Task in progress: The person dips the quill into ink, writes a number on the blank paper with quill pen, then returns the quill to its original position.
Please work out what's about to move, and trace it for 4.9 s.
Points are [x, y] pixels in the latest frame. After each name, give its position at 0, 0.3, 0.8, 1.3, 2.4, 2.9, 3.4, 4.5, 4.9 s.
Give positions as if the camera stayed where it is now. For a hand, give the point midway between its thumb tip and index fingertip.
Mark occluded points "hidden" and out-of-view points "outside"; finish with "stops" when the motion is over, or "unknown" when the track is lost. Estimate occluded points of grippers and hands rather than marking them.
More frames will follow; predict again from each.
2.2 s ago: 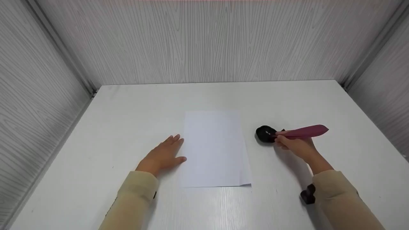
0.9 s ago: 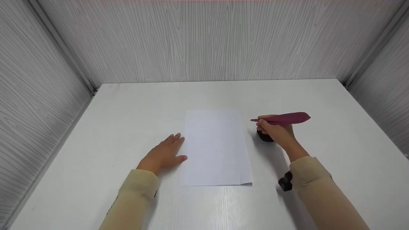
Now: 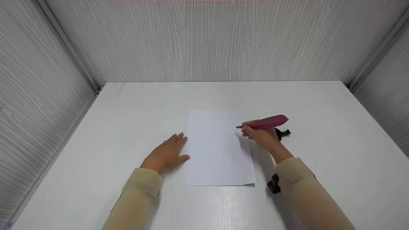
dark red feather quill pen: [263, 123] [258, 125] [255, 127] [254, 128] [251, 135] [251, 138] [255, 141] [268, 138] [268, 137]
right hand: [241, 123] [237, 126] [236, 129] [234, 130] [229, 141] [229, 147] [231, 151] [245, 148] [245, 146]

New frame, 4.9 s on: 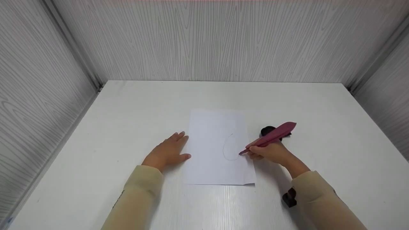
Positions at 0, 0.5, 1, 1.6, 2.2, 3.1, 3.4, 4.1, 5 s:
dark red feather quill pen: [269, 137] [267, 134] [264, 133] [260, 131] [254, 132] [251, 134] [253, 134] [261, 126] [286, 121]
right hand: [245, 146] [244, 142] [242, 139] [238, 138] [232, 139] [230, 143] [230, 140] [234, 128] [256, 114]

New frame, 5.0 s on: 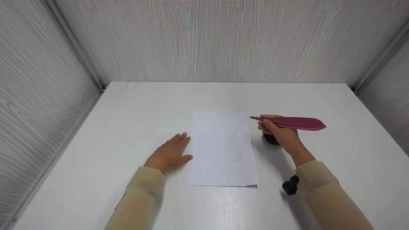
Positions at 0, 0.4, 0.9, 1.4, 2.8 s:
dark red feather quill pen: [288, 122] [300, 123] [310, 126] [318, 129] [297, 153]
right hand: [258, 115] [269, 115] [279, 117] [288, 121] [291, 141]

